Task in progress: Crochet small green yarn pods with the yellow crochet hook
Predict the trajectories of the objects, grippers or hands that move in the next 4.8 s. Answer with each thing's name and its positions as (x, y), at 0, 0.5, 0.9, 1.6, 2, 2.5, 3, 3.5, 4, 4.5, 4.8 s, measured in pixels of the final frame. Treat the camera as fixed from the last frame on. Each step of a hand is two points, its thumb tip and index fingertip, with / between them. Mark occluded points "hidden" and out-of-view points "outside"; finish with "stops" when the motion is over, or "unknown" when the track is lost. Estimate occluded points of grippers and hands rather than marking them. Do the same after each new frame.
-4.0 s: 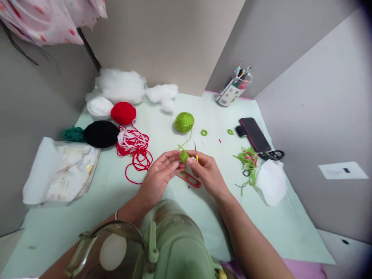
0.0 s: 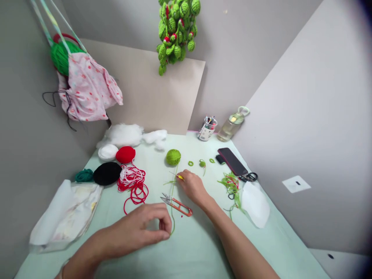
yellow crochet hook: (180, 177) (201, 176) (223, 155) (182, 149) (183, 149) (184, 149) (189, 147) (183, 153) (177, 160) (187, 153) (176, 167)
light green yarn ball: (173, 157) (173, 157) (173, 157) (174, 158) (177, 158) (169, 156) (175, 148) (176, 148) (174, 151) (175, 150) (160, 173)
green working yarn strand: (172, 231) (156, 204) (156, 181) (157, 158) (163, 159) (152, 160) (147, 161) (153, 166) (158, 164) (153, 163) (142, 152)
left hand: (166, 234)/(165, 240) (153, 205)/(143, 208) unknown
right hand: (180, 178)/(176, 181) (201, 179)/(199, 181) (215, 155)/(211, 153) (174, 164)/(172, 145) (176, 165)/(172, 146) (174, 160)/(169, 144) (173, 156)/(178, 134) (180, 155)/(181, 128) (176, 157)/(170, 137) (169, 152)/(169, 146) (161, 181)/(158, 163)

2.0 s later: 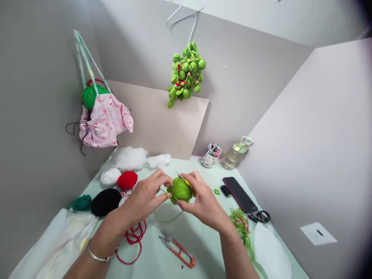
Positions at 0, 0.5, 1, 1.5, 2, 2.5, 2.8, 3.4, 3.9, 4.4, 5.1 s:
yellow crochet hook: (187, 182) (189, 186) (195, 184) (188, 190) (181, 197) (192, 190) (180, 206) (189, 192) (196, 182) (198, 195) (187, 192)
light green yarn ball: (180, 190) (173, 189) (179, 181) (181, 181) (178, 183) (179, 184) (162, 210) (172, 187) (146, 173) stops
green working yarn strand: (166, 193) (156, 197) (150, 198) (156, 203) (160, 199) (156, 199) (146, 185) (117, 174) (134, 182) (173, 196) (175, 189)
left hand: (168, 192)/(171, 191) (166, 185)/(164, 189) (169, 183)/(172, 175) (169, 186)/(171, 183) (164, 183)/(168, 185) (165, 182)/(168, 184) (158, 178)/(158, 179) (132, 165)/(130, 167) (150, 172)/(154, 165) (162, 181)/(178, 173) (174, 192)/(183, 179)
right hand: (179, 201)/(176, 178) (179, 200)/(173, 177) (177, 192)/(183, 168) (184, 190)/(187, 164) (180, 191)/(175, 171) (173, 187)/(173, 179) (163, 224)/(161, 199) (177, 177)/(174, 189) (183, 178)/(182, 183) (180, 191)/(182, 200) (177, 183)/(174, 207)

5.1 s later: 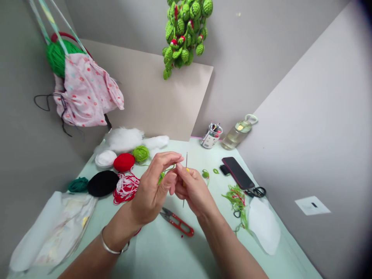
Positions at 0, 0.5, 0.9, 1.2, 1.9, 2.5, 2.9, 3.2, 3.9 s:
yellow crochet hook: (187, 171) (191, 169) (191, 169) (198, 167) (191, 172) (200, 168) (198, 168) (196, 168) (196, 171)
green working yarn strand: (173, 168) (176, 166) (177, 167) (176, 164) (173, 172) (174, 159) (173, 160) (176, 167) (176, 168)
left hand: (172, 172)/(182, 157) (163, 156)/(175, 155) (167, 156)/(173, 158) (161, 153)/(162, 152) (172, 164)/(180, 157) (168, 159)/(166, 157) (167, 166)/(164, 171) (169, 172)/(168, 179) (178, 173)/(175, 178)
right hand: (176, 161)/(173, 187) (178, 164)/(179, 171) (179, 164)/(180, 168) (183, 161)/(186, 162) (172, 171)/(174, 176) (179, 164)/(180, 168) (180, 165)/(180, 169) (177, 167)/(178, 170) (175, 169)/(177, 171)

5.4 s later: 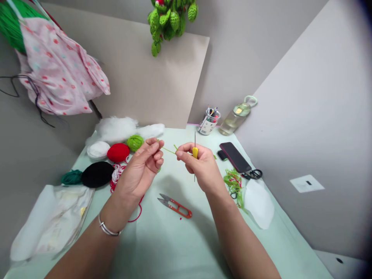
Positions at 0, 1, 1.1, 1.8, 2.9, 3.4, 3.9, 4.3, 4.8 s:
yellow crochet hook: (195, 153) (196, 155) (194, 156) (195, 155) (204, 153) (198, 167) (212, 164) (228, 179) (207, 190)
green working yarn strand: (170, 150) (175, 155) (174, 156) (176, 155) (165, 152) (164, 149) (173, 165) (184, 185) (187, 197)
left hand: (162, 142)/(156, 143) (173, 154)/(175, 155) (174, 155)/(176, 153) (175, 156)/(173, 153) (163, 150)/(159, 146) (165, 149)/(159, 144) (175, 163)/(169, 153) (185, 179)/(179, 173) (190, 196)/(183, 190)
right hand: (174, 152)/(178, 157) (174, 151)/(178, 160) (172, 152)/(179, 163) (172, 154)/(178, 161) (188, 151)/(191, 150) (183, 159)/(176, 159) (206, 159)/(191, 160) (228, 171)/(209, 175) (199, 190)/(192, 187)

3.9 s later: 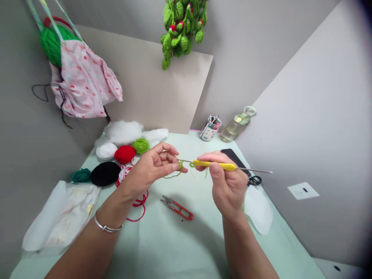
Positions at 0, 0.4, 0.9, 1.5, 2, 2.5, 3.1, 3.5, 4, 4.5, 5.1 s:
yellow crochet hook: (215, 165) (228, 180) (209, 190) (206, 194) (207, 194) (209, 198) (197, 207) (198, 202) (199, 201) (199, 206) (208, 195)
green working yarn strand: (180, 165) (190, 183) (191, 195) (188, 195) (195, 203) (191, 198) (173, 194) (177, 196) (177, 199) (177, 199) (173, 198)
left hand: (182, 163)/(177, 155) (190, 178)/(185, 173) (194, 194)/(188, 189) (191, 195)/(182, 184) (124, 159)/(148, 169) (176, 199)/(182, 204) (179, 198)/(178, 183) (178, 197)/(174, 178) (181, 202)/(171, 173) (179, 198)/(170, 174) (176, 195)/(176, 182)
right hand: (210, 161)/(197, 161) (228, 172)/(212, 176) (202, 189)/(196, 187) (189, 193)/(192, 189) (195, 196)/(198, 194) (193, 194)/(197, 196) (179, 199)/(181, 200) (182, 197)/(182, 195) (184, 199)/(180, 197) (182, 203)/(177, 199) (196, 191)/(189, 194)

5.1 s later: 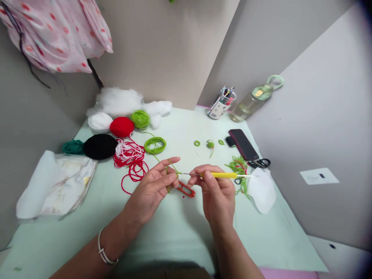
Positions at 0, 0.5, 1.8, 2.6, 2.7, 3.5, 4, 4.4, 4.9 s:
yellow crochet hook: (220, 175) (210, 185) (222, 182) (211, 178) (210, 181) (218, 173) (221, 177) (214, 191) (216, 194)
green working yarn strand: (176, 176) (183, 179) (179, 179) (182, 179) (182, 178) (177, 177) (180, 176) (182, 178) (182, 175)
left hand: (180, 172)/(180, 159) (187, 177)/(185, 160) (182, 173)/(183, 161) (185, 179)/(185, 165) (183, 176)/(183, 163) (180, 174)/(182, 165) (181, 174)/(182, 164) (183, 175)/(187, 164) (182, 174)/(183, 162)
right hand: (205, 169)/(196, 172) (191, 177)/(185, 173) (203, 176)/(192, 177) (193, 173)/(185, 174) (191, 177)/(182, 175) (203, 172)/(195, 174) (203, 174)/(192, 175) (192, 180)/(183, 173) (193, 181)/(185, 176)

